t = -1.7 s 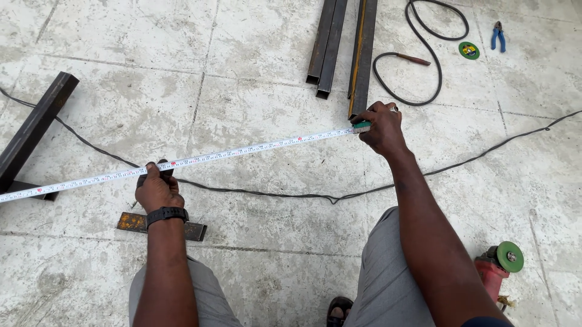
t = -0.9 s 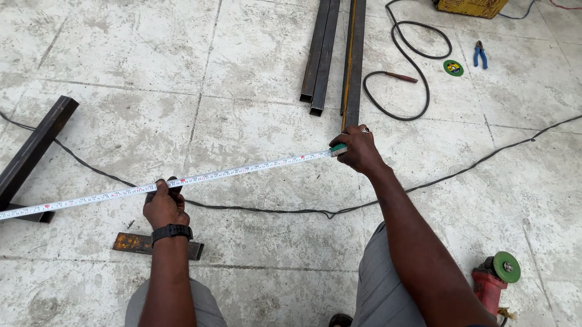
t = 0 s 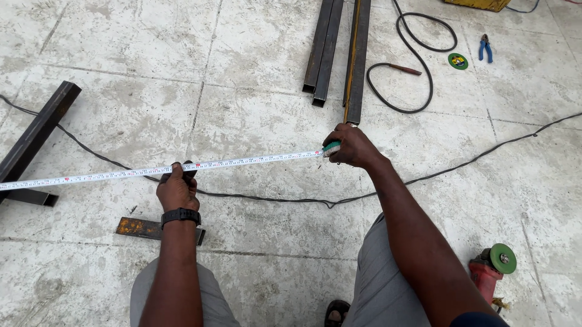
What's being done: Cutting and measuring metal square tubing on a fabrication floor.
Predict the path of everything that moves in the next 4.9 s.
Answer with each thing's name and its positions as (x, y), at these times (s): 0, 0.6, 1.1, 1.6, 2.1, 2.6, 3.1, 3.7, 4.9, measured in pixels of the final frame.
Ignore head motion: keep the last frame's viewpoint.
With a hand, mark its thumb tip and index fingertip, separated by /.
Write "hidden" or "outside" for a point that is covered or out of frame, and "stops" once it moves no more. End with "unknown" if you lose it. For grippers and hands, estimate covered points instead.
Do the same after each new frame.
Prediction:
green tape measure with white blade: (332, 148) (334, 142) (365, 129) (367, 130) (361, 127) (351, 132) (344, 135) (338, 134) (323, 142)
left hand: (176, 162)/(180, 165) (176, 159)/(179, 162) (166, 162)/(170, 161) (162, 162)/(167, 163) (157, 165)/(162, 166) (158, 164)/(163, 165) (161, 164)/(166, 165) (160, 161)/(165, 162) (168, 159)/(172, 159)
right hand: (331, 164)/(326, 146) (331, 158)/(328, 142) (361, 140)/(359, 127) (361, 139)/(361, 127) (358, 137)/(355, 124) (349, 143)/(347, 129) (341, 145)/(340, 132) (337, 144)/(335, 133) (324, 151)/(306, 140)

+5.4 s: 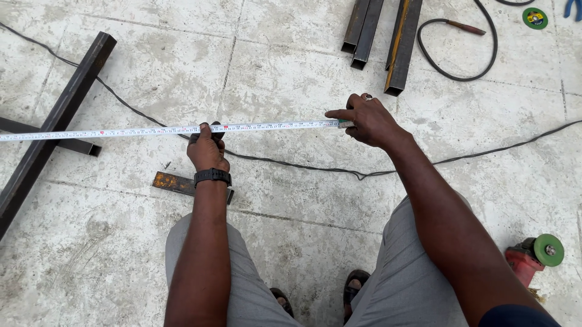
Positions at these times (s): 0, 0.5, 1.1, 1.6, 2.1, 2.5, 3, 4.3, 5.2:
green tape measure with white blade: (346, 123) (338, 125) (335, 130) (336, 129) (336, 129) (336, 129) stops
left hand: (203, 122)/(207, 126) (212, 120)/(216, 125) (210, 125)/(213, 128) (211, 123)/(215, 127) (212, 121)/(217, 126) (212, 121)/(216, 126) stops
right hand: (347, 133)/(329, 116) (340, 135)/(322, 119) (336, 139)/(320, 126) (337, 140)/(321, 126) (338, 140)/(323, 126) (337, 141)/(323, 126) (337, 143)/(324, 128) (336, 145)/(324, 133) (336, 146)/(323, 133)

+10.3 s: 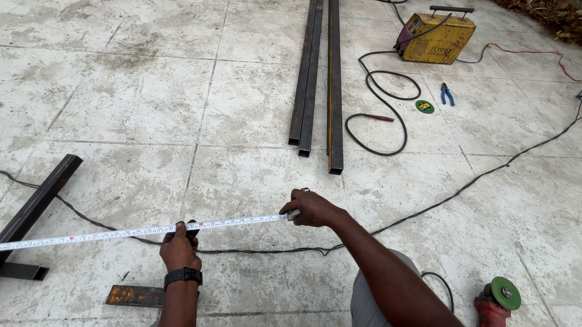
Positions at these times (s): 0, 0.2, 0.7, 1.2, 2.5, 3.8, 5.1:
green tape measure with white blade: (294, 213) (294, 215) (292, 214) (291, 215) (291, 215) (304, 201) (303, 201)
left hand: (181, 223)/(185, 225) (181, 223)/(185, 225) (181, 222)/(184, 224) (182, 222)/(185, 224) (183, 221)/(187, 222) (181, 214)/(185, 216) (197, 200)/(201, 201)
right hand: (294, 226)/(283, 216) (295, 226)/(284, 216) (295, 227)/(284, 216) (293, 228)/(284, 216) (294, 228)/(285, 216) (307, 213)/(296, 201) (304, 214)/(299, 202)

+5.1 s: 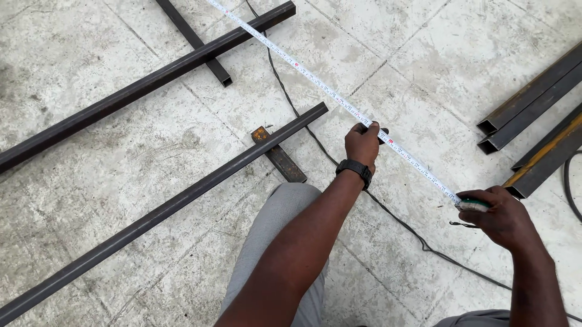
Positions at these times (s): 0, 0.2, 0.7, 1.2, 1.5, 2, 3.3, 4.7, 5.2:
green tape measure with white blade: (473, 205) (469, 207) (465, 211) (462, 210) (460, 212) (459, 212) (523, 225) (464, 220) (463, 227)
left hand: (377, 123)/(378, 126) (375, 127)/(376, 129) (374, 131)/(375, 133) (371, 132)/(371, 136) (370, 134)/(370, 136) (368, 135)/(367, 138) (337, 115)/(338, 119) (403, 177)/(403, 180) (370, 152)/(371, 153)
right hand: (457, 215)/(460, 201) (454, 218)/(455, 201) (449, 222)/(449, 205) (446, 220)/(446, 204) (445, 221)/(444, 205) (443, 222)/(442, 206) (509, 238)/(509, 218) (455, 231)/(449, 214) (457, 240)/(449, 221)

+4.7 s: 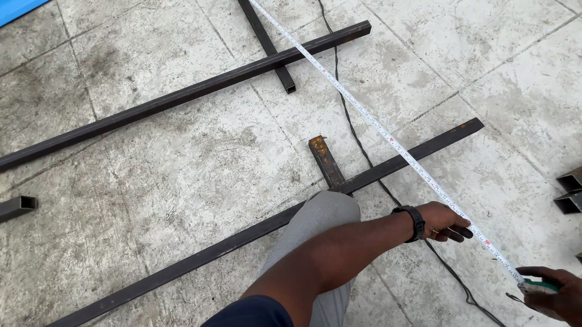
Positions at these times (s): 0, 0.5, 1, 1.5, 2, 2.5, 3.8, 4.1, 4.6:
green tape measure with white blade: (540, 287) (537, 294) (535, 297) (519, 286) (498, 290) (514, 306) (475, 275) (481, 279) (483, 295)
left hand: (467, 221)/(466, 224) (431, 187)/(432, 189) (436, 189)/(423, 192) (427, 184)/(424, 186) (421, 177)/(422, 171) (423, 160)/(423, 153) (428, 153)/(439, 159) (472, 201)/(473, 205) (476, 171)/(486, 179)
right hand: (526, 298)/(519, 276) (526, 308)/(518, 284) (531, 311)/(517, 284) (518, 304)/(507, 279) (498, 303)/(486, 279) (516, 314)/(495, 292) (475, 291)/(470, 275) (477, 283)/(471, 267) (478, 294)/(473, 276)

